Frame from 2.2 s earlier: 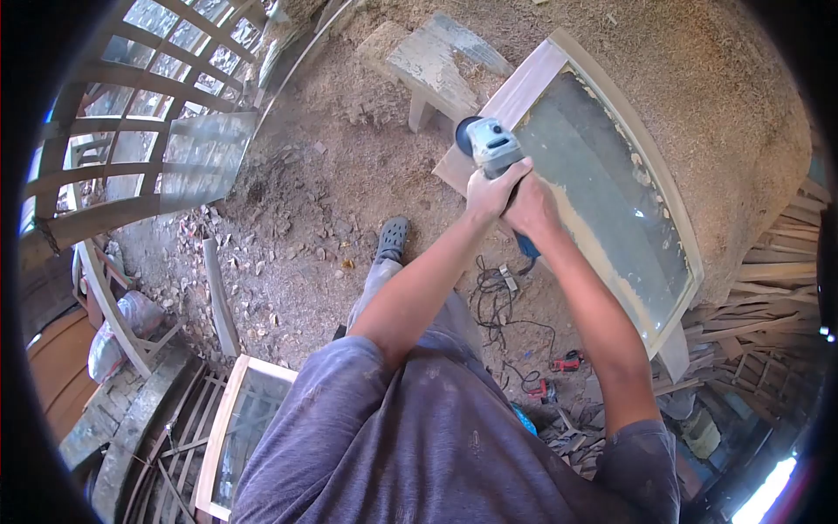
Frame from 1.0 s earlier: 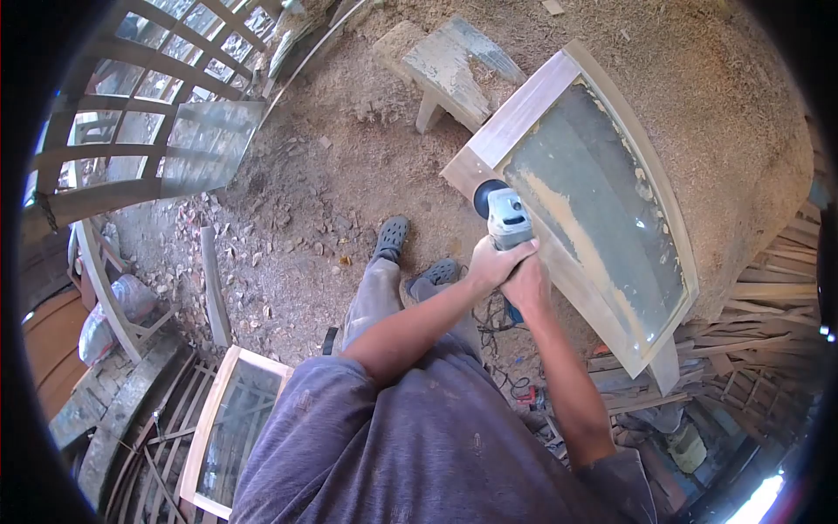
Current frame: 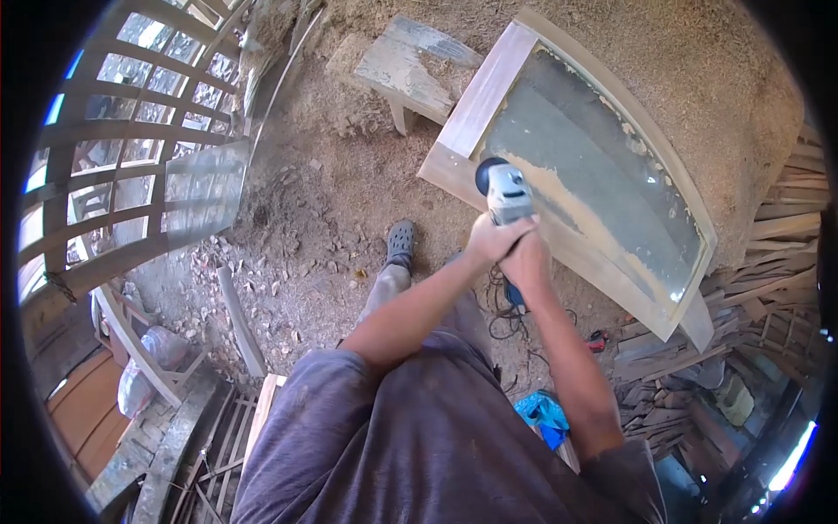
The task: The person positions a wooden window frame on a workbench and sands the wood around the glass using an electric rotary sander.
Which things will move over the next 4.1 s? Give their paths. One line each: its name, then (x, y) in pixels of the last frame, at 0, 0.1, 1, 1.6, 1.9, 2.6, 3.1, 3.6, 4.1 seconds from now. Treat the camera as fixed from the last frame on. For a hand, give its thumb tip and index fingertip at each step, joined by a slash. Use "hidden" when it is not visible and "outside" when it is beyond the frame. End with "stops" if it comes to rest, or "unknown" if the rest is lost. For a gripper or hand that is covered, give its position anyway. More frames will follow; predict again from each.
electric rotary sander: (511, 210) (501, 200) (488, 157) (516, 217) (506, 208) (586, 273) (555, 271) (448, 184) (482, 159)
left hand: (534, 220)/(526, 215) (526, 210)/(519, 206) (511, 162)/(503, 162) (540, 230)/(532, 224) (529, 223)/(519, 216) (601, 289)/(586, 278) (575, 285)/(569, 275) (474, 181)/(474, 181) (510, 156)/(504, 161)
right hand: (499, 238)/(510, 226) (491, 230)/(503, 218) (477, 187)/(494, 184) (500, 244)/(514, 242) (492, 234)/(503, 229) (569, 282)/(574, 284) (538, 290)/(553, 279) (462, 211)/(477, 206) (499, 184)/(507, 176)

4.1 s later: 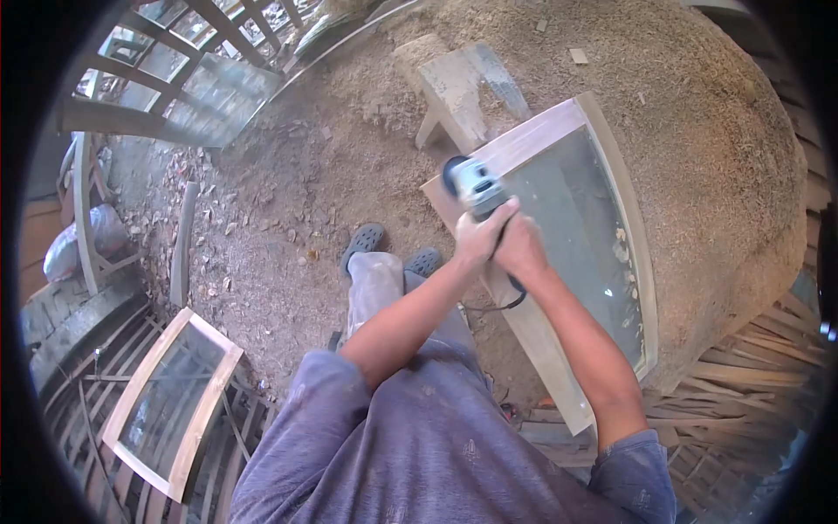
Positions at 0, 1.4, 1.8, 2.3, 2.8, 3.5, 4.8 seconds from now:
electric rotary sander: (487, 200) (520, 172) (559, 138) (558, 154) (535, 171) (508, 178) (534, 183)
left hand: (514, 209)/(505, 212) (544, 173)/(535, 177) (582, 141)/(572, 146) (581, 156)/(568, 158) (558, 170)/(548, 174) (533, 173)/(528, 177) (556, 181)/(547, 184)
right hand: (491, 229)/(501, 226) (527, 201)/(536, 199) (559, 169)/(570, 157) (559, 178)/(568, 172) (536, 205)/(549, 193) (519, 202)/(529, 192) (542, 208)/(548, 207)

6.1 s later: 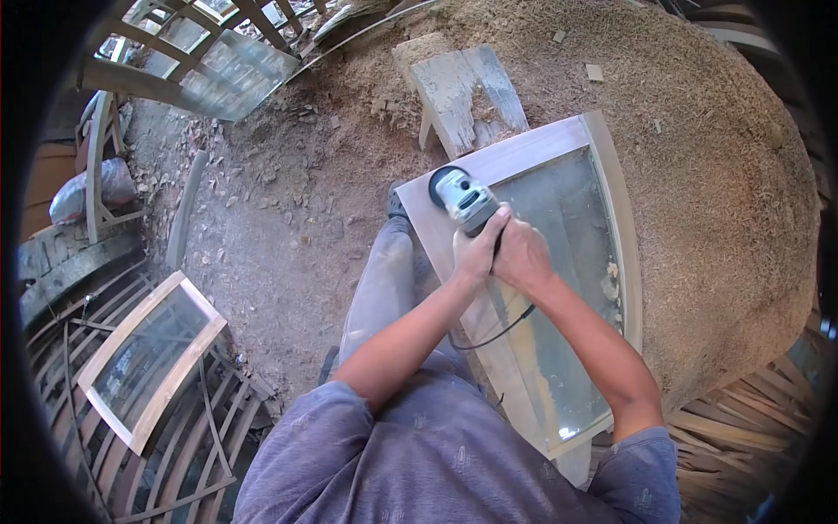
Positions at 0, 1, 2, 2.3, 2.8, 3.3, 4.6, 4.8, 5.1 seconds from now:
electric rotary sander: (478, 214) (575, 148) (600, 217) (612, 235) (583, 267) (496, 214) (582, 146) (585, 144) (564, 161)
large wooden window frame with dusty glass: (543, 282) (543, 282) (543, 282) (536, 274) (525, 278) stops
left hand: (503, 211)/(502, 212) (599, 149)/(589, 156) (442, 148)/(422, 139) (439, 183)/(412, 192) (490, 250)/(476, 228) (369, 179)/(373, 184) (597, 156)/(583, 163) (606, 154)/(595, 160) (588, 166)/(581, 169)
right hand: (492, 236)/(505, 228) (571, 172)/(581, 178) (579, 227)/(602, 215) (591, 249)/(614, 236) (566, 290)/(591, 269) (502, 243)/(523, 209) (586, 165)/(599, 159) (585, 166)/(597, 158) (568, 184)/(580, 170)

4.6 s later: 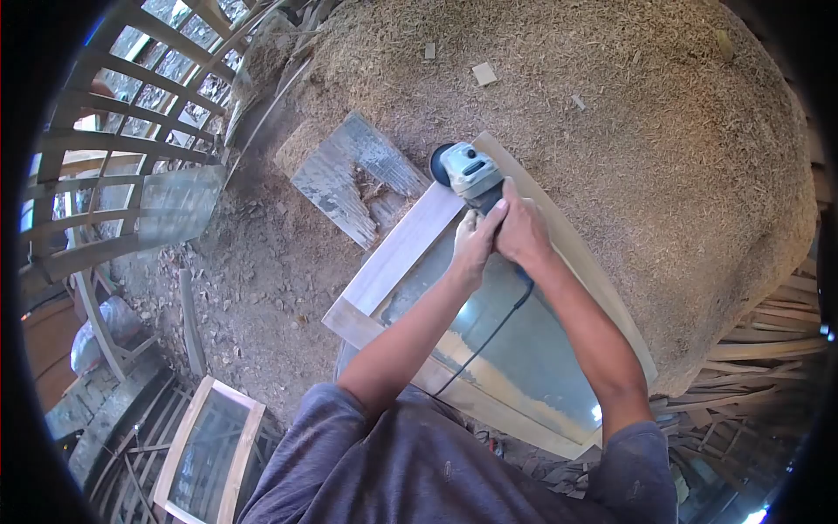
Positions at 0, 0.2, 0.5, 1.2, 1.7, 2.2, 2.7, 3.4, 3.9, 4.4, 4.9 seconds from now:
electric rotary sander: (483, 187) (486, 183) (469, 214) (466, 233) (500, 202) (516, 193) (467, 232) (498, 176) (544, 221) (525, 209) (522, 204)
left hand: (498, 200)/(495, 200) (508, 192)/(507, 192) (493, 214)/(493, 210) (494, 234)/(492, 230) (526, 206)/(520, 204) (541, 195)/(536, 195) (490, 233)/(487, 228) (522, 179)/(518, 179) (565, 232)/(558, 228) (550, 219)/(546, 214) (544, 214)/(540, 215)
right hand: (493, 209)/(508, 193) (494, 208)/(509, 188) (479, 239)/(492, 212) (481, 252)/(490, 229) (505, 230)/(519, 216) (517, 216)/(533, 205) (483, 256)/(491, 227) (495, 209)/(512, 191) (522, 239)/(543, 226) (512, 231)/(531, 225) (504, 231)/(526, 226)

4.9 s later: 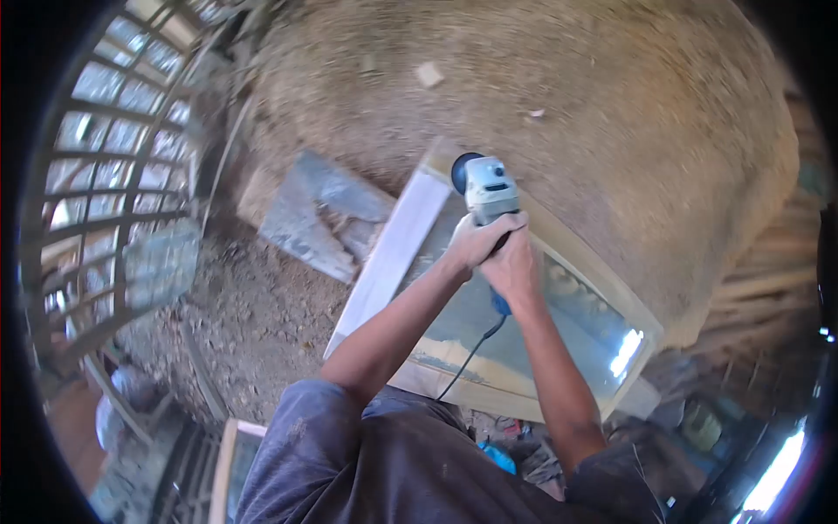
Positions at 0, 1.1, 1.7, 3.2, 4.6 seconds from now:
electric rotary sander: (494, 207) (510, 386) (564, 368) (455, 196) (526, 231)
large wooden window frame with dusty glass: (487, 295) (517, 309) (505, 308) stops
left hand: (518, 215)/(514, 214) (532, 379)/(527, 355) (572, 377)/(565, 363) (478, 203)/(478, 207) (548, 246)/(539, 244)
right hand: (480, 239)/(502, 228) (560, 421)/(559, 414) (548, 411)/(568, 386) (449, 228)/(470, 222) (500, 251)/(523, 241)

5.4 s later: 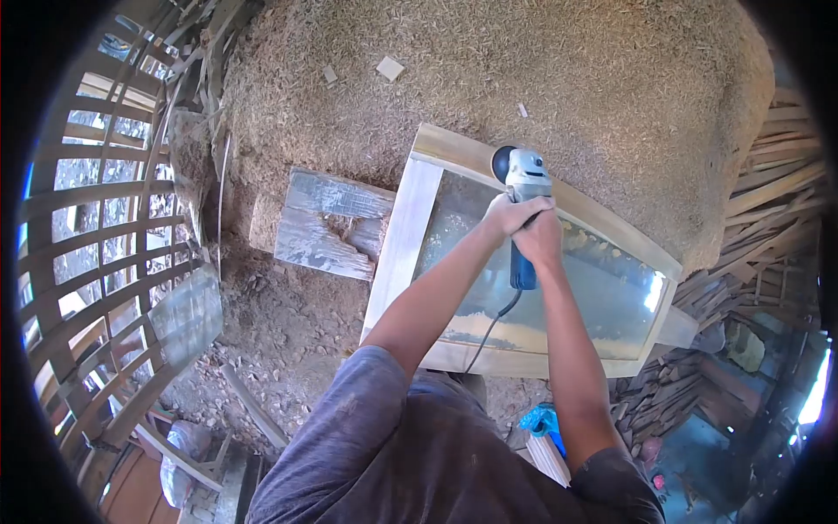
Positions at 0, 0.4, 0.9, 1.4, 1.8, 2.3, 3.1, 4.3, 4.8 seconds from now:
electric rotary sander: (530, 194) (491, 158) (485, 154) (480, 153) (466, 146) (456, 150) (584, 217) (557, 192) (590, 214)
left hand: (549, 196)/(542, 196) (514, 160)/(510, 166) (507, 154)/(506, 155) (502, 154)/(501, 158) (491, 142)/(493, 154) (476, 152)/(480, 157) (606, 228)/(596, 225) (578, 200)/(561, 201) (609, 226)/(593, 224)
right hand: (508, 208)/(522, 194) (475, 181)/(492, 168) (465, 177)/(484, 168) (462, 176)/(484, 169) (454, 172)/(478, 158) (450, 180)/(465, 173) (567, 233)/(583, 225) (541, 212)/(558, 206) (573, 232)/(589, 226)

